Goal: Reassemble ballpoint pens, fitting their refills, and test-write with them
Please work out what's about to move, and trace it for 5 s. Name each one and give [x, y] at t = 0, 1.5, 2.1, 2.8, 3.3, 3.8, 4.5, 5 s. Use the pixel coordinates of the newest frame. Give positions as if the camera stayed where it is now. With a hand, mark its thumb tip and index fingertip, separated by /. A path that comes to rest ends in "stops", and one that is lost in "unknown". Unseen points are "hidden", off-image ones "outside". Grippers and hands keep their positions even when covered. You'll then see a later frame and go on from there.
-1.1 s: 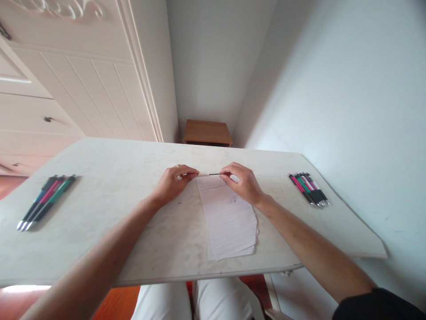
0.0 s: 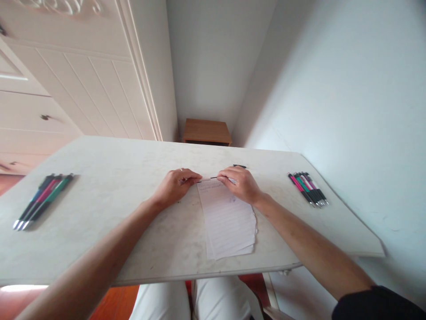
white ballpoint pen barrel with black clip: [199, 180] [195, 179] [192, 174] [191, 175] [191, 173] [191, 174] stops
left hand: [199, 179]/[202, 180] [197, 177]/[199, 177] [194, 174]/[196, 174] [192, 173]/[195, 174] [192, 173]/[195, 172] [193, 173]/[195, 173] stops
right hand: [218, 178]/[217, 181] [216, 178]/[216, 182] [240, 159]/[237, 162] [244, 169]/[244, 173] [233, 169]/[233, 172] [228, 174]/[228, 176] stops

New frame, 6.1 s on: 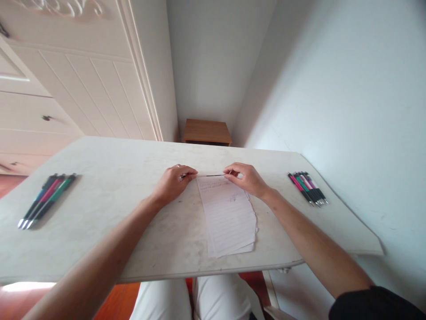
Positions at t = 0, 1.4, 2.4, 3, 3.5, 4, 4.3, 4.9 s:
black pen grip section: [239, 166] [239, 166] [239, 166] [241, 159] [231, 166] [229, 170] [226, 173] [219, 178]
right hand: [225, 175]/[224, 175] [222, 179]/[216, 175] [243, 161]/[239, 156] [244, 162]/[243, 161] [234, 168]/[230, 167] [232, 171]/[228, 171] [228, 174]/[224, 174] [222, 179]/[218, 179]

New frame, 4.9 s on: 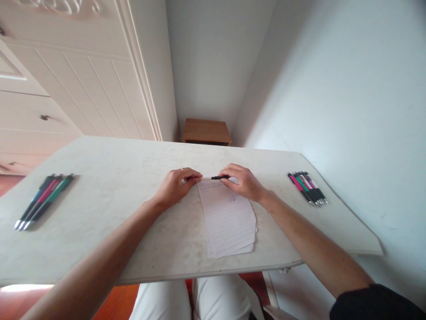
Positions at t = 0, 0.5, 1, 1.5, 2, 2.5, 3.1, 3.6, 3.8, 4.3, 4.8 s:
white ballpoint pen barrel with black clip: [201, 179] [202, 178] [203, 176] [205, 171] [205, 172] [205, 170] stops
black pen grip section: [218, 178] [218, 177] [218, 176] [220, 171] stops
left hand: [200, 178]/[202, 179] [203, 178]/[201, 174] [201, 177]/[199, 174] [196, 164]/[199, 167] [197, 165]/[199, 170] [193, 159]/[197, 167] [198, 164]/[198, 165] [201, 172]/[199, 164] [197, 162]/[199, 167] [199, 167]/[197, 159] [201, 171]/[199, 164]
right hand: [221, 179]/[217, 179] [221, 179]/[218, 179] [221, 179]/[219, 179] [222, 174]/[221, 173] stops

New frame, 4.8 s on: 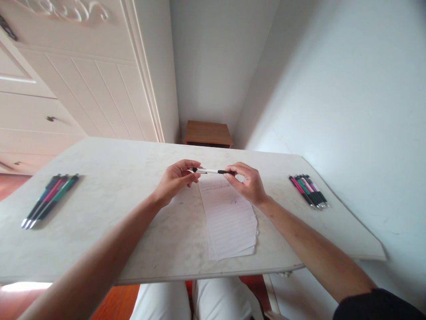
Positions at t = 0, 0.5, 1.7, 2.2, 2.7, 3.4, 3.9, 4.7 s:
left hand: [203, 173]/[201, 166] [203, 171]/[200, 170] [204, 173]/[201, 170] [203, 173]/[201, 173] [201, 167]/[200, 178] [200, 166]/[202, 178] [203, 174]/[202, 170] [202, 172]/[199, 172]

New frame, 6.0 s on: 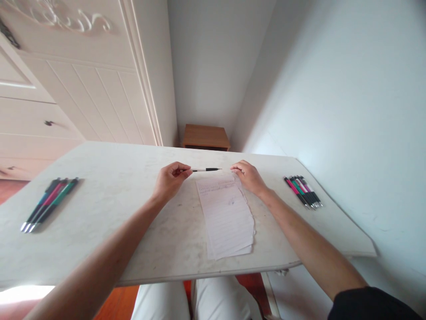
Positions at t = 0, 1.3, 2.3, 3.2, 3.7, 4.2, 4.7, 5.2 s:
left hand: [194, 171]/[190, 170] [196, 173]/[193, 171] [195, 168]/[192, 177] [198, 172]/[193, 176] [195, 165]/[193, 180] [201, 181]/[196, 172] [195, 166]/[196, 176] [198, 170]/[194, 169]
right hand: [233, 169]/[229, 171] [223, 173]/[222, 171] [222, 173]/[221, 173] [222, 172]/[221, 173] [224, 172]/[221, 172] [223, 172]/[221, 173] [226, 170]/[224, 169] [227, 168]/[226, 168]

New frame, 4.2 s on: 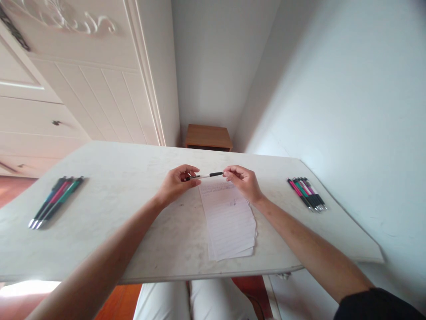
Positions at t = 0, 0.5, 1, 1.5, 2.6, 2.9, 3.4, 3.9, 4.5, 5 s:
white ballpoint pen barrel with black clip: [203, 176] [205, 172] [206, 170] [204, 170] [203, 171] [204, 170] [204, 171] [201, 167] [185, 171] [190, 176]
black pen grip section: [216, 174] [219, 170] [220, 170] [219, 169] [218, 170] [218, 170] [218, 170] [214, 170] [185, 187] [190, 193]
left hand: [203, 181]/[198, 172] [197, 167]/[198, 176] [200, 170]/[196, 169] [200, 174]/[196, 168] [197, 168]/[196, 171] [198, 171]/[195, 167] [197, 169]/[197, 171] [195, 167]/[191, 162] [186, 159]/[185, 153] [192, 165]/[190, 161]
right hand: [225, 173]/[223, 173] [228, 170]/[226, 169] [229, 169]/[228, 168] [228, 169]/[227, 169] [227, 171]/[225, 170] [227, 171]/[225, 170] [227, 171]/[225, 171] [223, 174]/[223, 171] [219, 181]/[218, 171] [218, 180]/[218, 172]

